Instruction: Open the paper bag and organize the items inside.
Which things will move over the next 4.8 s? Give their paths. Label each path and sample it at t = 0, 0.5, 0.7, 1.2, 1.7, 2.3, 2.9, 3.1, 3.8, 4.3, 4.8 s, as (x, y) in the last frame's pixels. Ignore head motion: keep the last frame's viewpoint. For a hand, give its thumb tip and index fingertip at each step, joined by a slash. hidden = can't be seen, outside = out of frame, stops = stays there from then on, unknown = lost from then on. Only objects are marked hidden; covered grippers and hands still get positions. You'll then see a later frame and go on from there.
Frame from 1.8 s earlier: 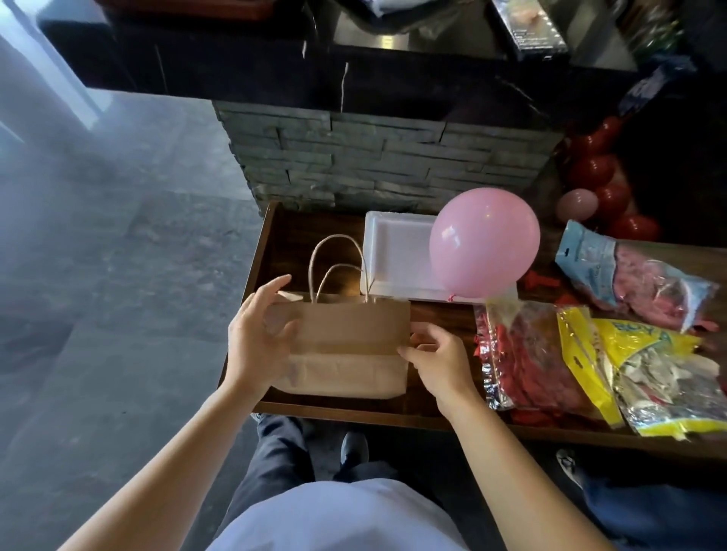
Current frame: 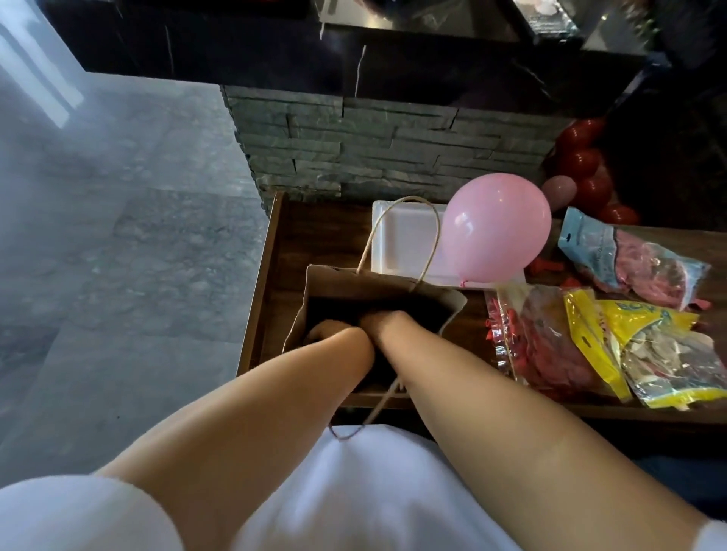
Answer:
brown paper bag: hidden (378, 364) (383, 366) (355, 330) stops
red pack with barcode: hidden (354, 372) (362, 378) (350, 353) (354, 328) (351, 321) (339, 340) (338, 338) (336, 354) (334, 365) (332, 360)
small round can: hidden (405, 348) (405, 348) (405, 348) hidden hidden hidden hidden hidden (380, 355) (382, 368)

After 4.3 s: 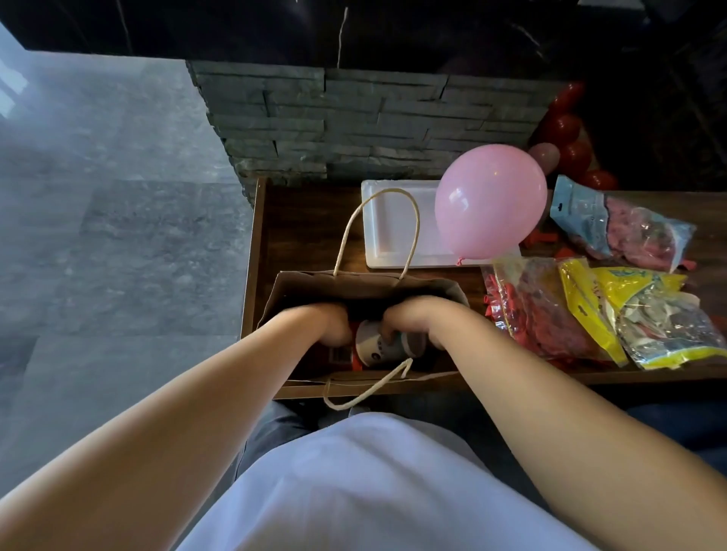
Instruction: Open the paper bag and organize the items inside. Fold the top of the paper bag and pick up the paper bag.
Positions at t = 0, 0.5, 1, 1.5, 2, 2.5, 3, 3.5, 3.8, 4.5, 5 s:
red pack with barcode: (338, 356) (336, 351) (335, 349) (345, 342) (353, 350) (355, 353) (342, 342) (351, 331) (351, 331) hidden hidden
small round can: (386, 343) (388, 355) (387, 354) (394, 350) (395, 353) (393, 351) (404, 338) (404, 338) (404, 338) hidden hidden
left hand: (352, 334)/(346, 329) (359, 319)/(361, 318) (346, 314)/(348, 316) (354, 317)/(349, 321) (348, 326)/(338, 320) (373, 328)/(359, 331) (386, 312)/(378, 316) (280, 379)/(314, 335) (290, 348)/(304, 309) (310, 318)/(306, 301) (312, 332)/(316, 322)
right hand: (381, 339)/(385, 325) (371, 336)/(374, 327) (394, 330)/(393, 320) (396, 341)/(394, 335) (395, 345)/(391, 349) (393, 346)/(392, 349) (466, 306)/(446, 290) (428, 374)/(421, 333) (420, 357)/(417, 322) (408, 322)/(417, 304) (382, 334)/(378, 318)

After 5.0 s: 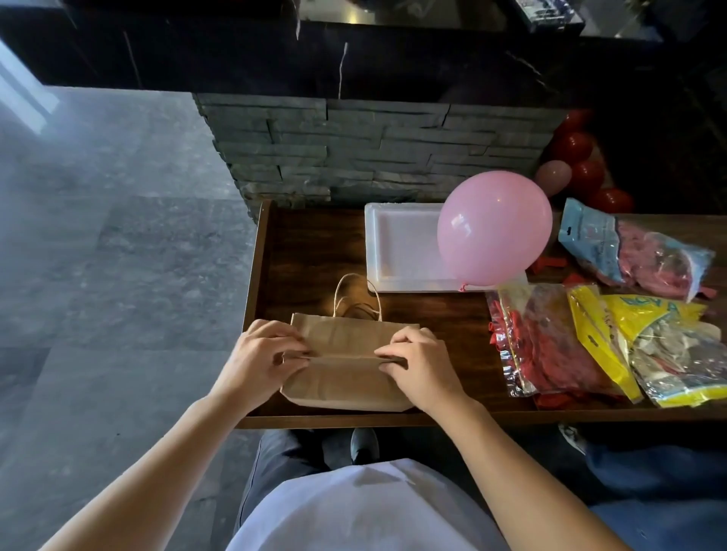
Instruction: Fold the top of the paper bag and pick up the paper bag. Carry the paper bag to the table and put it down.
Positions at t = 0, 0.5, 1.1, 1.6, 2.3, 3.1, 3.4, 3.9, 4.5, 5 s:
brown paper bag: (348, 364) (353, 357) (351, 352) (288, 376) hidden hidden hidden hidden hidden hidden
left hand: (307, 361)/(312, 351) (285, 360)/(306, 346) (287, 357)/(309, 340) (219, 388)/(238, 354) unknown
right hand: (379, 364)/(376, 346) (404, 364)/(395, 346) (400, 366)/(394, 334) (359, 380)/(347, 337) unknown

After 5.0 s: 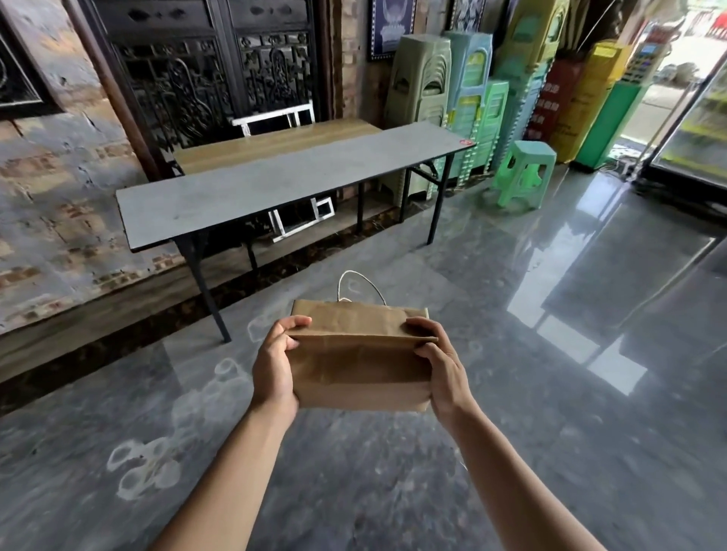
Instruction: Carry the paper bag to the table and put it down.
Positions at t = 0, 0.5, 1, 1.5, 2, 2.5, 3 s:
brown paper bag: (360, 356) (337, 240) (317, 188) (326, 146) (324, 131) (310, 120) (316, 142)
left hand: (295, 346)/(311, 322) (293, 237)/(304, 222) (284, 186)/(292, 176) (300, 141)/(304, 133) (302, 127)/(305, 123) (290, 117)/(292, 112) (304, 148)/(304, 141)
right hand: (417, 355)/(402, 327) (374, 235)/(364, 222) (347, 187)/(339, 179) (349, 144)/(343, 139) (345, 130)/(338, 126) (327, 116)/(325, 113) (332, 139)/(329, 136)

